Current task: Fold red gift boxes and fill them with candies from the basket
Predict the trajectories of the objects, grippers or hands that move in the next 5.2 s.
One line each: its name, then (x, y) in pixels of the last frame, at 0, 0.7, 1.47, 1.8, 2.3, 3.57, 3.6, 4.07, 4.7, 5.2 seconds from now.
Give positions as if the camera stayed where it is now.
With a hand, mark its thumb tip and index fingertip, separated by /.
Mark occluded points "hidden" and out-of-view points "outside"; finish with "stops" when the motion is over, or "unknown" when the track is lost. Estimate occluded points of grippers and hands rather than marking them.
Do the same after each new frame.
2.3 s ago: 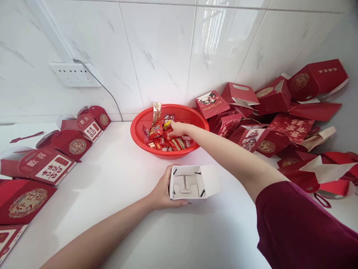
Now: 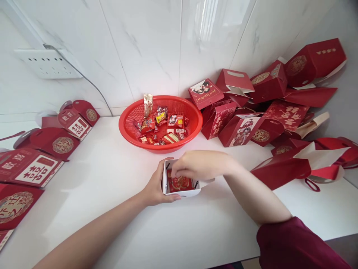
red and white patterned candy packet: hidden (178, 132) (181, 135) (188, 142) (181, 150) (179, 184) (179, 184) hidden hidden hidden
right hand: (180, 175)/(179, 183) (181, 143)/(178, 135) (182, 135)/(182, 133) (189, 145)/(189, 141) (187, 151)/(191, 147) (187, 175)/(189, 180) (187, 175)/(189, 181) (180, 173)/(182, 179) (183, 141)/(183, 139) (165, 134)/(159, 132)

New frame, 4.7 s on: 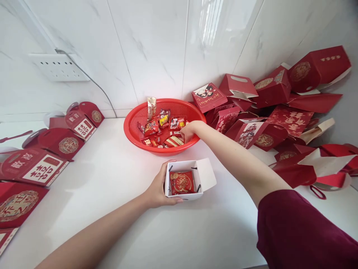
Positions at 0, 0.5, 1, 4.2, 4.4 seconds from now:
red gift box with gold emblem: (184, 180) (184, 180) (182, 180) (188, 184) (191, 188)
small red candy: hidden hidden (164, 138) (192, 188) (192, 188)
left hand: (183, 202)/(177, 163) (183, 202)/(177, 162) (182, 203)/(177, 163) (163, 173)/(170, 162) unknown
right hand: (186, 144)/(186, 142) (168, 136)/(163, 135) (162, 142)/(164, 142) (231, 167)/(232, 162) (209, 214)/(200, 173)

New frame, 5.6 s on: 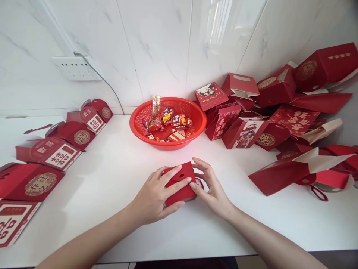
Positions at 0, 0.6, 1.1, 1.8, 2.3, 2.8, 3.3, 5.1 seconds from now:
red gift box with gold emblem: (179, 184) (69, 126) (60, 89) (77, 91) (85, 93) stops
red gift box with cord handles: (332, 180) (332, 180) (332, 180) (332, 180) (332, 180) (332, 180) (332, 180) (200, 155)
tall open red gift box: (285, 173) (285, 173) (285, 173) (285, 173) (285, 173) (285, 173) (284, 164) (283, 139)
left hand: (181, 202)/(190, 179) (71, 122)/(55, 111) (57, 79)/(41, 78) unknown
right hand: (193, 183)/(194, 161) (199, 182)/(197, 164) (199, 174)/(197, 159) (201, 165)/(200, 154) (200, 167)/(197, 155) (266, 117)/(255, 109) (319, 144)/(316, 145) unknown

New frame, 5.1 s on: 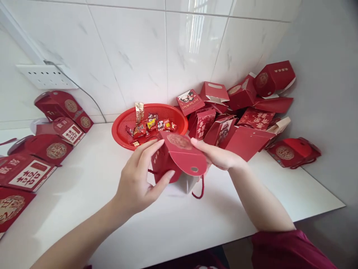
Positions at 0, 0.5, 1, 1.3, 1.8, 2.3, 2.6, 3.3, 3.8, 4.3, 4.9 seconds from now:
red gift box with cord handles: (179, 159) (174, 183) (170, 176) (171, 174) (173, 180) (167, 180) (169, 180) (166, 172) stops
red and cream striped snack packet: (161, 140) (161, 140) (161, 140) (161, 140) (161, 140) (161, 140) (161, 140) (161, 140) (161, 140) (158, 140) (162, 157)
left hand: (170, 170)/(164, 142) (163, 163)/(155, 178) (152, 169)/(146, 169) (157, 177)/(162, 180) (160, 184)/(159, 195) (164, 194)/(161, 168) (167, 197)/(162, 161) (166, 190)/(160, 151) stops

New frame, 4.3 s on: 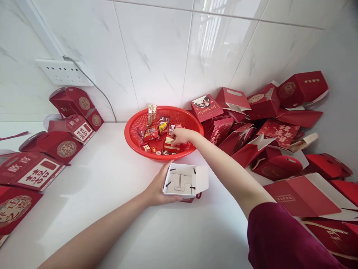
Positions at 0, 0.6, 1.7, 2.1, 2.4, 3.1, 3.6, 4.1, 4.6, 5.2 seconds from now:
red and cream striped snack packet: (172, 144) (183, 168) (182, 187) stops
small red packet with gold lettering: hidden hidden hidden (180, 152) (184, 164) (182, 178) (182, 178) (182, 178) hidden hidden
maroon and white candy packet: hidden hidden hidden hidden hidden (166, 151) (174, 147) (187, 150) (185, 186) (185, 186)
left hand: (181, 202)/(174, 159) (182, 202)/(176, 159) (179, 204)/(172, 160) (181, 203)/(175, 160) (182, 202)/(178, 161) (181, 203)/(174, 160) (180, 201)/(174, 160) (182, 200)/(177, 160) (183, 201)/(175, 158) (168, 193)/(170, 171)
right hand: (174, 148)/(173, 142) (187, 169)/(184, 165) (187, 152)/(183, 151) (178, 150)/(171, 149) (185, 161)/(184, 168) (162, 151)/(161, 154) (169, 147)/(163, 147) (189, 148)/(188, 144) (210, 159)/(208, 158) (204, 202)/(190, 186)

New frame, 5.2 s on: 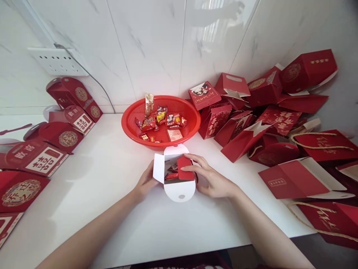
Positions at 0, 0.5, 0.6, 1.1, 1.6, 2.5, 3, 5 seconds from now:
red gift box with cord handles: (178, 172) (175, 181) (175, 181) (162, 180) (99, 149) (96, 146) (96, 146) hidden
left hand: (162, 178)/(165, 157) (167, 182)/(174, 167) (175, 196)/(179, 171) (162, 194)/(170, 173) (97, 149)/(94, 137) (68, 110)/(59, 109) unknown
right hand: (196, 185)/(182, 171) (184, 174)/(182, 163) (184, 174)/(181, 163) (187, 179)/(183, 162) (187, 178)/(182, 165) (187, 170)/(181, 161) stops

